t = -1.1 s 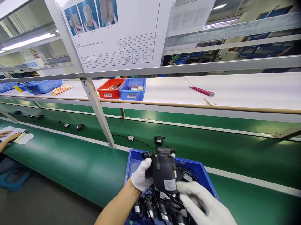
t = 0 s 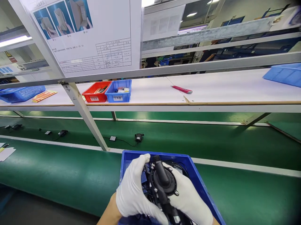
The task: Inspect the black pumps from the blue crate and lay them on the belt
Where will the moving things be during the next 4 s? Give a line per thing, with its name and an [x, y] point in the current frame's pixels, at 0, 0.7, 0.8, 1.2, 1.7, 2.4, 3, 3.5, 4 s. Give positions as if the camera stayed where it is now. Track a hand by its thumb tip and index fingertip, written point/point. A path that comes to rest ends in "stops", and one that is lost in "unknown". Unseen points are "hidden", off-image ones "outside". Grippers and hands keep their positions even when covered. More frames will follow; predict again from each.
black pump with cable: [162, 181] [167, 183] [168, 182] [166, 183] [166, 182] [168, 181] [175, 184] [157, 167] [139, 169]
left hand: outside/[142, 157] [125, 173]/[127, 152] [125, 172]/[128, 153] [127, 171]/[131, 154] [130, 172]/[136, 157] [132, 174]/[138, 160] [131, 174]/[138, 161] [141, 172]/[144, 156] [130, 157]/[147, 158]
right hand: [160, 186]/[152, 163] [163, 188]/[154, 164] [163, 188]/[154, 164] [164, 188]/[153, 164] [164, 189]/[154, 165] [164, 188]/[155, 166] [166, 192]/[160, 168] [154, 177]/[152, 167] [161, 180]/[155, 180]

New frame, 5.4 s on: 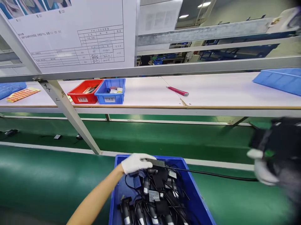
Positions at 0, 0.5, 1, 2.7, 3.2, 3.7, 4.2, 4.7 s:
black pump with cable: hidden [162, 128] [154, 131] [107, 158] stops
black pump with cable: [126, 211] hidden hidden [121, 201] [132, 160] [136, 182] [138, 192] [142, 196]
left hand: [153, 164]/[154, 160] [138, 141]/[137, 137] [130, 167]/[131, 162] [120, 192]/[121, 184] [120, 153]/[135, 150] [127, 162]/[147, 175] [124, 171]/[152, 179] [127, 175]/[155, 185]

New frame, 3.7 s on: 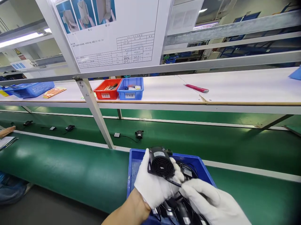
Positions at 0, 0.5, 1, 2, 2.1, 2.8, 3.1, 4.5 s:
black pump with cable: [160, 162] [163, 171] [166, 174] [177, 187] [178, 188] [182, 187] [183, 187] [175, 169]
left hand: [149, 148]/[170, 158] [149, 152]/[176, 161] [152, 155]/[178, 166] [183, 224]/[159, 161] outside/[158, 161] [123, 165]/[137, 153] [125, 166]/[139, 157] [150, 172]/[149, 155]
right hand: [179, 186]/[184, 200] [177, 193]/[186, 210] [179, 187]/[184, 200] [168, 192]/[160, 164] [169, 193]/[161, 165] [173, 196]/[164, 170] [171, 196]/[164, 171] [167, 175]/[164, 169]

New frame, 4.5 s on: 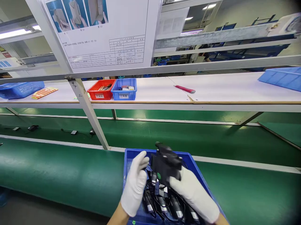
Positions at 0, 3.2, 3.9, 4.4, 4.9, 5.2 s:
black pump with cable: [166, 164] [130, 134] stops
black pump with cable: [149, 203] [142, 190] [147, 165] [155, 166] [161, 178] [168, 179]
left hand: [143, 169]/[143, 153] [138, 187]/[138, 187] [136, 156]/[144, 158] [144, 154]/[165, 163] [148, 163]/[168, 165] [178, 195]/[164, 161]
right hand: [160, 172]/[158, 165] [140, 199]/[142, 195] [151, 182]/[154, 184] unknown

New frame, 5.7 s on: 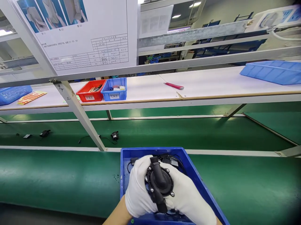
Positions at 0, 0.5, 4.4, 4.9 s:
black pump with cable: [160, 180] hidden hidden [153, 133]
left hand: [169, 202]/[150, 160] [129, 188]/[126, 150] [133, 139]/[133, 136] [139, 180]/[142, 180]

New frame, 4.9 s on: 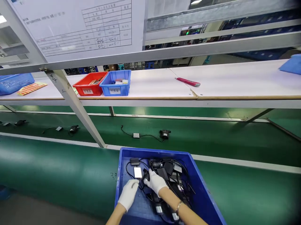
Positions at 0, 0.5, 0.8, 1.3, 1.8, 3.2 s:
black pump with cable: [147, 177] [145, 180] [149, 181] [147, 171] [136, 155] [137, 198]
left hand: [137, 183]/[140, 182] [138, 170]/[138, 168] [148, 170]/[150, 173] [146, 162]/[149, 163] [131, 148]/[136, 148] [134, 181]/[150, 167]
right hand: [147, 178]/[149, 173] [145, 178]/[148, 174] [152, 186]/[151, 171] [146, 185]/[149, 187] [161, 220]/outside [151, 203]/[148, 180]

